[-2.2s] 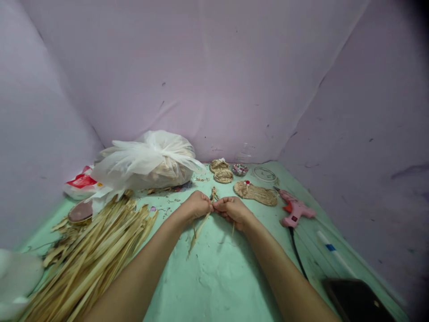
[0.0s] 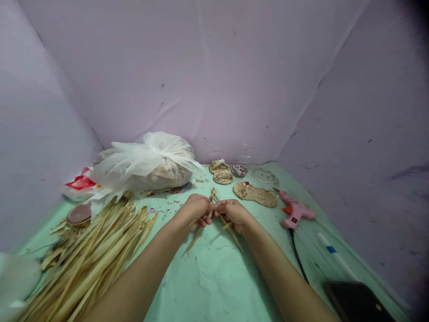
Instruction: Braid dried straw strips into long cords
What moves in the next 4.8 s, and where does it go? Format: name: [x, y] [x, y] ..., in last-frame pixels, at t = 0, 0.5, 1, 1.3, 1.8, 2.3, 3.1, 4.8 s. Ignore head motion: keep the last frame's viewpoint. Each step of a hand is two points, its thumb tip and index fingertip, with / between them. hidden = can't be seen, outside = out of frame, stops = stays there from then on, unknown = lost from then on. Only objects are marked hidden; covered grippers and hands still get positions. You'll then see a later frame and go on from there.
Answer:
left hand: [213, 204]/[213, 201] [211, 213]/[210, 214] [212, 215]/[210, 212] [211, 212]/[210, 213] [207, 215]/[208, 218] [220, 226]/[220, 223] [211, 214]/[211, 217] unknown
right hand: [214, 210]/[214, 212] [219, 214]/[216, 214] [212, 230]/[208, 228] [225, 197]/[222, 196] [213, 212]/[214, 213] [216, 215]/[214, 213] [221, 217]/[216, 213] [215, 215]/[213, 213]

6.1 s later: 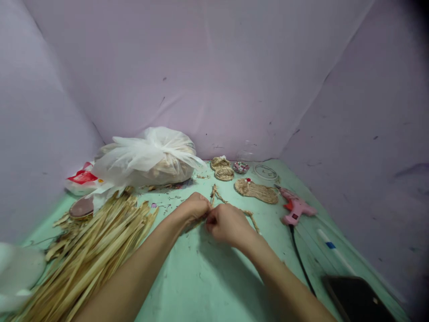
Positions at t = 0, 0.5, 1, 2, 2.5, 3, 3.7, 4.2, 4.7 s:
dried straw strip: hidden hidden hidden [110, 239] [190, 224] [185, 233] [168, 232] [216, 258] [220, 256]
left hand: [209, 213]/[211, 213] [209, 214]/[209, 215] [158, 197]/[159, 201] [121, 215]/[122, 222] [194, 215]/[197, 218] [204, 214]/[203, 219] unknown
right hand: [213, 223]/[211, 224] [212, 209]/[212, 212] [212, 211]/[215, 215] [212, 210]/[215, 215] [213, 211]/[214, 214] [213, 211]/[213, 213] stops

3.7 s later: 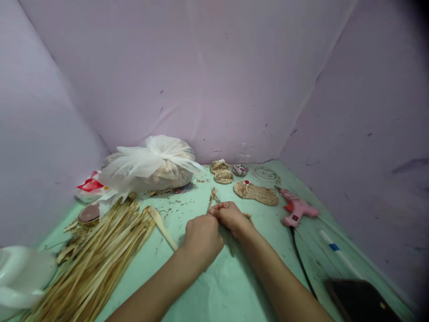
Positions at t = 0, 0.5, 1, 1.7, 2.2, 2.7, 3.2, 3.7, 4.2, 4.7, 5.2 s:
dried straw strip: [168, 236] [214, 261] [219, 259] [236, 252] [239, 255] hidden hidden hidden hidden hidden hidden
right hand: [212, 215]/[210, 214] [210, 212]/[210, 214] [211, 212]/[211, 214] [213, 215]/[211, 215] [216, 217]/[213, 217] [208, 232]/[204, 227] [210, 216]/[210, 217] [211, 217]/[209, 219] [210, 215]/[209, 217] stops

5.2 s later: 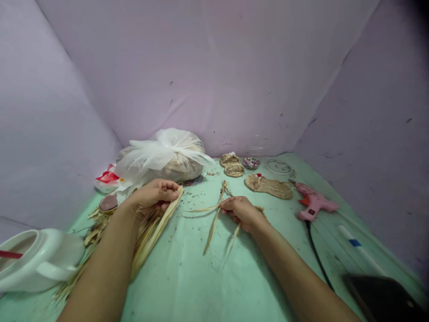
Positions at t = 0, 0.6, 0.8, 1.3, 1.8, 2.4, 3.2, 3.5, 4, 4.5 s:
wide dried straw strip: [156, 234] [157, 236] [158, 233] [194, 228] [196, 229] [226, 246] [253, 248] [257, 255] [260, 259] [239, 251]
thin pale straw strip: [163, 224] [167, 245] [183, 245] stops
left hand: [181, 196]/[178, 196] [189, 198]/[176, 201] [186, 201]/[174, 202] [212, 207]/[213, 210] [214, 210]/[214, 214] [220, 211]/[218, 214] [224, 208]/[224, 209] [225, 208]/[221, 212] [221, 211]/[222, 213] [223, 212]/[221, 210]
right hand: [221, 207]/[222, 207] [222, 207]/[222, 208] [222, 207]/[221, 208] [222, 208]/[221, 208] [222, 207]/[221, 209] [225, 208]/[225, 207] [225, 209]/[224, 209] [222, 206]/[223, 210] [231, 208]/[228, 211] [221, 228]/[218, 220]

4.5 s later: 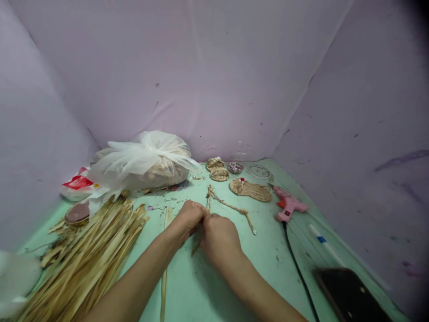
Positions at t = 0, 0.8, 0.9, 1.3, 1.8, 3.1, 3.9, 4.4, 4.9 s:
wide dried straw strip: [224, 258] [195, 248] [193, 249] [191, 249] hidden hidden hidden hidden hidden
right hand: [206, 235]/[203, 227] [206, 216]/[209, 220] [208, 215]/[210, 221] [208, 215]/[207, 222] [210, 217]/[208, 219] [211, 233]/[206, 228] [208, 215]/[205, 225] [209, 219]/[211, 222] [211, 218]/[211, 218]

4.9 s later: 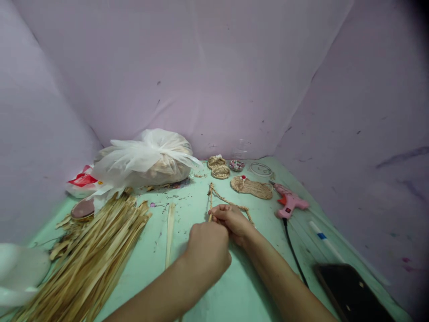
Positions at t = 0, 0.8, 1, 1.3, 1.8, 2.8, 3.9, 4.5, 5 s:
left hand: [223, 235]/[222, 235] [207, 220]/[208, 224] unknown
right hand: [212, 215]/[213, 214] [219, 218]/[216, 220] [219, 221]/[218, 223] [212, 235]/[207, 229] [210, 215]/[209, 217] [211, 218]/[213, 220] [211, 231]/[209, 229] [214, 212]/[213, 213] [210, 222]/[210, 223]

